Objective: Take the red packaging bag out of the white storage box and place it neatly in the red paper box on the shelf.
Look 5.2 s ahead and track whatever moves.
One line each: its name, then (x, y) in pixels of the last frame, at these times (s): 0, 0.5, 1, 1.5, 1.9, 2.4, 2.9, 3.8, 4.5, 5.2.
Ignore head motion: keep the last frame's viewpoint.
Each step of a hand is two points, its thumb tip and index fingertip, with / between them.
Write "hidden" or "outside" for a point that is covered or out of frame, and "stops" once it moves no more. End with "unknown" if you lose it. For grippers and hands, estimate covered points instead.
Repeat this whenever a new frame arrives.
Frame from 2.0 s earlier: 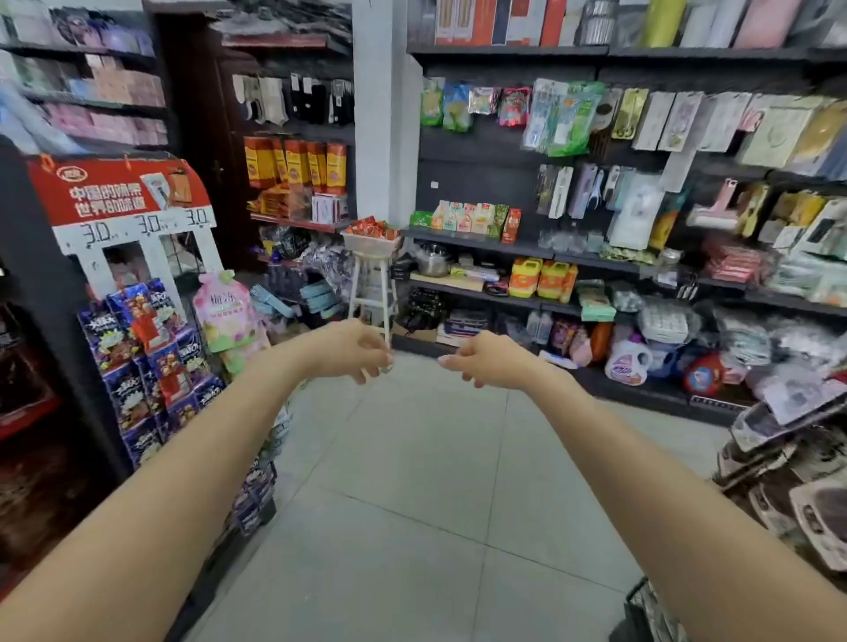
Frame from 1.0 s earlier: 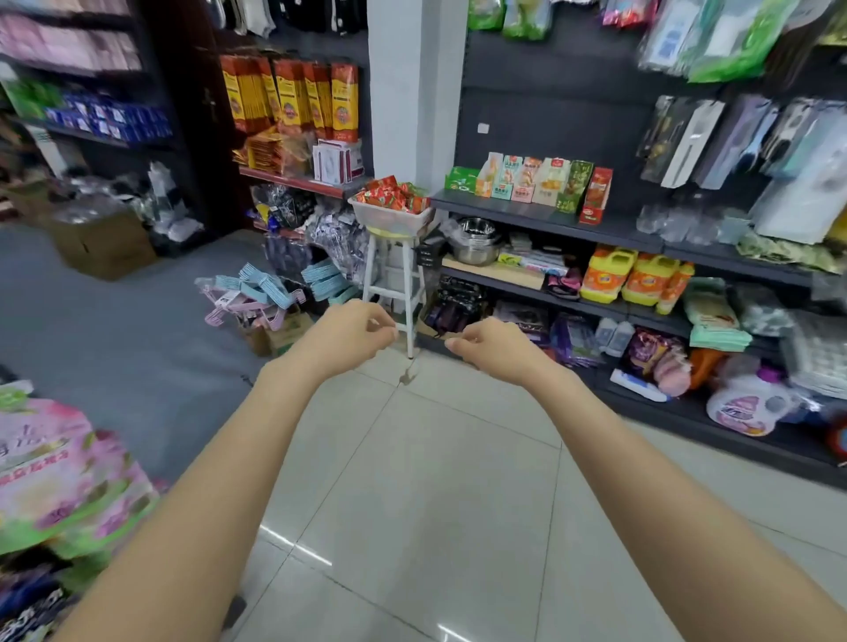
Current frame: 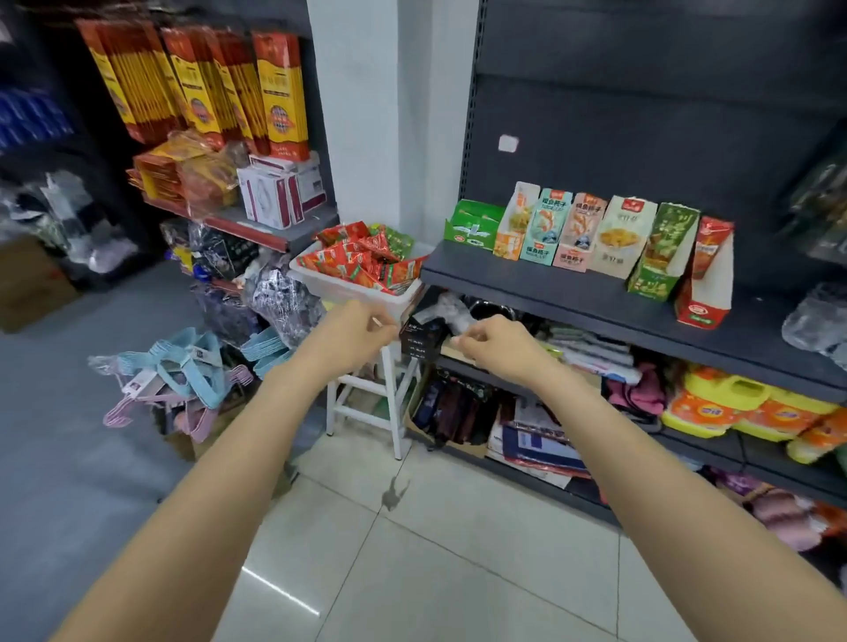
red snack packet: hidden (339, 230) (339, 230) (339, 227) (344, 236) (350, 243) (339, 224) (367, 222) (395, 175) (584, 197)
red snack packet: hidden hidden hidden (345, 223) (342, 223) (366, 214) (367, 205) (363, 210) (416, 184) (620, 214)
left hand: (393, 326)/(394, 331) (349, 224)/(352, 231) (333, 210)/(339, 214) (329, 215)/(336, 212) (323, 228)/(334, 223) (331, 235)/(342, 223) (330, 208)/(336, 202) (360, 212)/(370, 207) (398, 154)/(401, 149) (589, 163)/(595, 161)
right hand: (451, 334)/(462, 356) (390, 234)/(394, 249) (370, 209)/(368, 216) (362, 219)/(367, 214) (361, 218)/(362, 221) (385, 205)/(387, 210) (390, 195)/(391, 200) (372, 205)/(374, 200) (440, 171)/(440, 172) (654, 197)/(642, 196)

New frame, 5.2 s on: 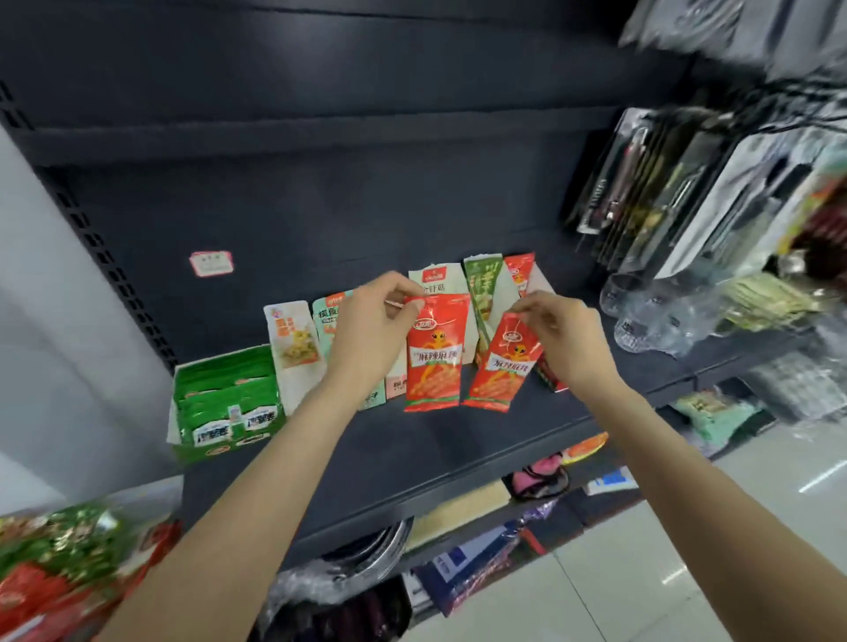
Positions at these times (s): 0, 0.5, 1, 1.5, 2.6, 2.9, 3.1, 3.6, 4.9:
red snack packet: (435, 352) (506, 263) (527, 244) (532, 248) (533, 285) stops
red snack packet: (507, 361) (560, 263) (554, 249) (544, 260) hidden hidden hidden hidden hidden
left hand: (417, 299)/(426, 295) (497, 224)/(496, 223) (512, 217)/(514, 214) (516, 223)/(519, 219) (516, 253)/(521, 253) (524, 258)/(521, 250) (519, 261)/(516, 249) (513, 254)/(510, 245) outside
right hand: (530, 313)/(510, 314) (576, 225)/(558, 227) (554, 219)/(539, 224) (543, 236)/(530, 237) (539, 261)/(533, 250) (535, 264)/(530, 264) (532, 261)/(524, 261) (533, 257)/(527, 250) (34, 574)/(22, 560)

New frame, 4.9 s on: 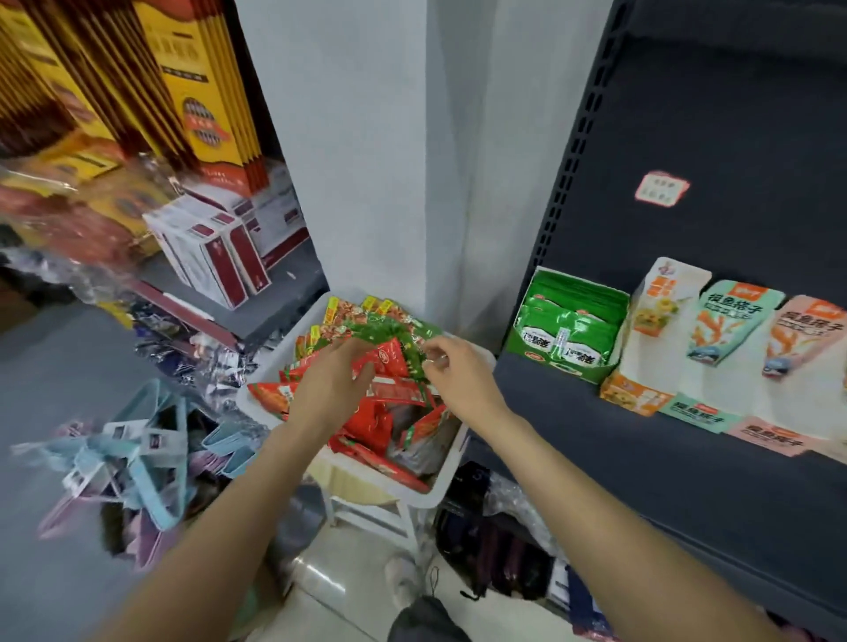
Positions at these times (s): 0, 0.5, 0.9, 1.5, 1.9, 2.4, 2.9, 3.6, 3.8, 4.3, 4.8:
red snack packet: hidden (339, 352) (334, 354) (303, 308) (361, 295) (678, 406) outside outside outside outside hidden
red snack packet: hidden (376, 354) (370, 350) (362, 328) (414, 318) (698, 415) outside outside outside outside outside
left hand: (368, 358)/(372, 344) (333, 351)/(340, 327) (326, 348)/(343, 335) (304, 278)/(307, 277) (362, 265)/(356, 262) (670, 437)/(693, 420) outside outside outside outside outside
right hand: (423, 361)/(418, 346) (395, 353)/(398, 339) (387, 339)/(385, 335) (393, 309)/(386, 305) (448, 295)/(446, 295) (726, 399)/(716, 397) outside outside outside outside outside

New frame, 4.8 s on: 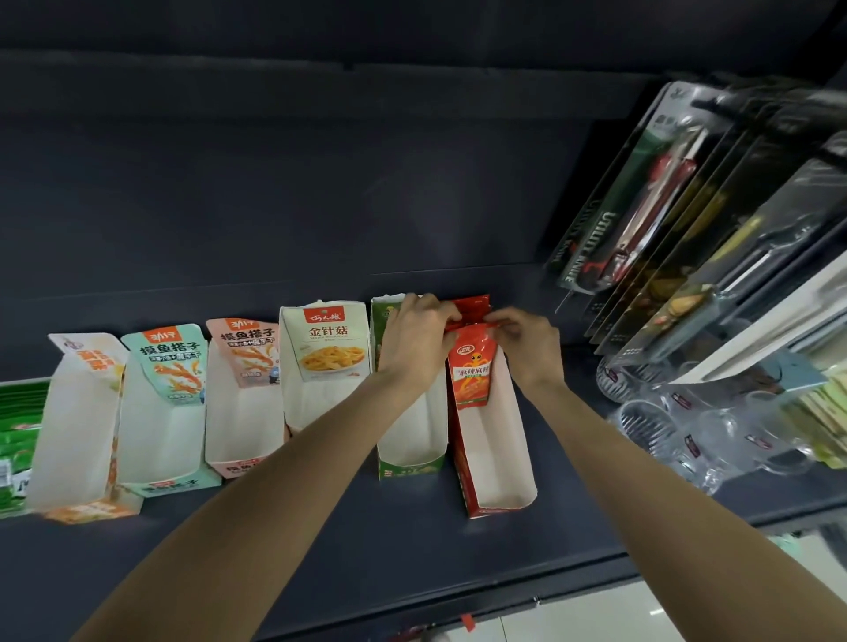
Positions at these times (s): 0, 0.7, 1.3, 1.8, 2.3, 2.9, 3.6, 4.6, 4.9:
red snack packet: outside outside outside outside outside outside outside (431, 449) (490, 388)
red snack packet: outside outside outside outside outside outside outside (416, 483) (486, 406)
left hand: (465, 324)/(458, 303) (336, 371)/(339, 352) outside outside outside outside outside (414, 407)/(410, 400) (471, 349)/(472, 338)
right hand: (495, 330)/(483, 320) (375, 368)/(365, 349) outside outside outside outside outside (444, 463)/(451, 455) (509, 388)/(504, 381)

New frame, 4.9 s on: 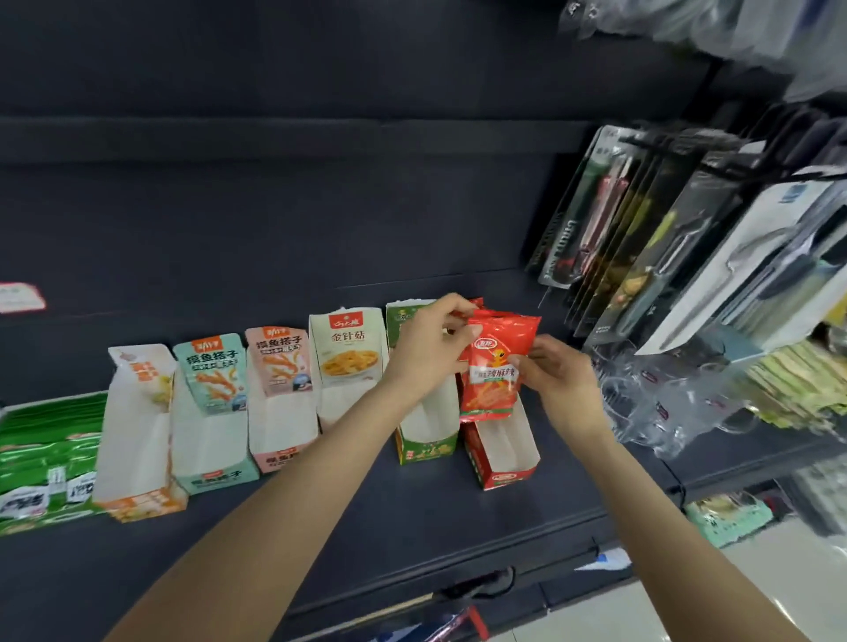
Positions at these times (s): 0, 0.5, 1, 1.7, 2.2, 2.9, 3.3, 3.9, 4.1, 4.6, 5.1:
red snack packet: (494, 364) (487, 355) (479, 373) hidden hidden hidden hidden hidden hidden hidden hidden
red snack packet: (495, 368) (491, 355) (481, 376) (473, 365) stops
left hand: (480, 322)/(480, 315) (478, 322)/(473, 310) (468, 343)/(463, 331) (443, 328)/(441, 309) (297, 412)/(299, 394) outside outside outside outside outside outside
right hand: (510, 356)/(507, 349) (500, 343)/(498, 330) (495, 350)/(491, 340) (481, 338)/(469, 321) (340, 414)/(329, 391) outside outside outside outside outside outside

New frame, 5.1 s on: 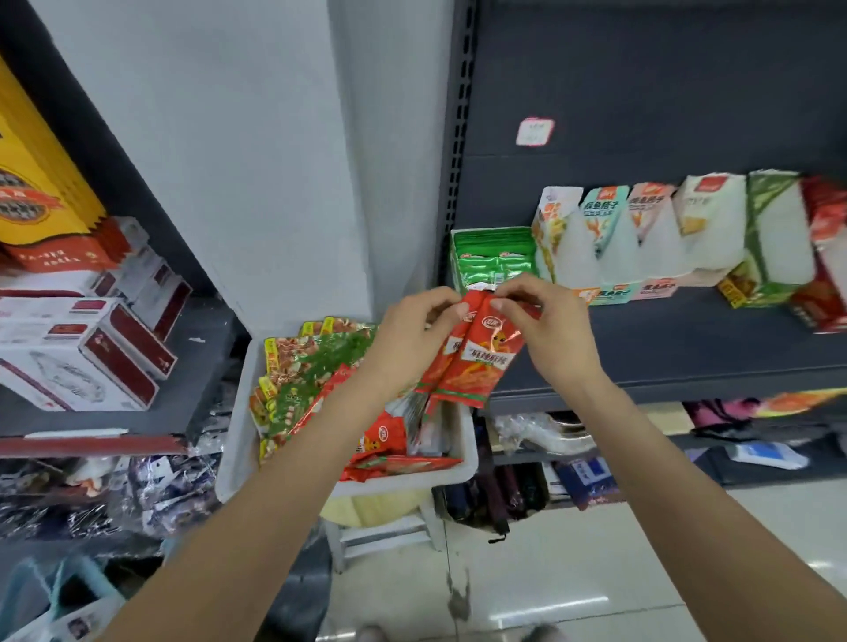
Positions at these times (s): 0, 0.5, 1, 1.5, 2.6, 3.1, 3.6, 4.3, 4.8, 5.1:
red snack packet: (447, 347) (706, 337) outside outside outside outside (827, 248) hidden hidden hidden
red snack packet: (484, 351) (782, 349) outside outside outside outside (833, 252) stops
left hand: (468, 308)/(473, 311) (751, 309)/(752, 306) outside outside outside outside (840, 222)/(838, 201) (806, 207)/(801, 202) (659, 336)/(647, 330) (529, 415)/(528, 405)
right hand: (492, 299)/(491, 301) (786, 303)/(787, 284) outside outside outside outside outside/(844, 211) (821, 220)/(805, 206) (705, 317)/(683, 308) (602, 371)/(580, 362)

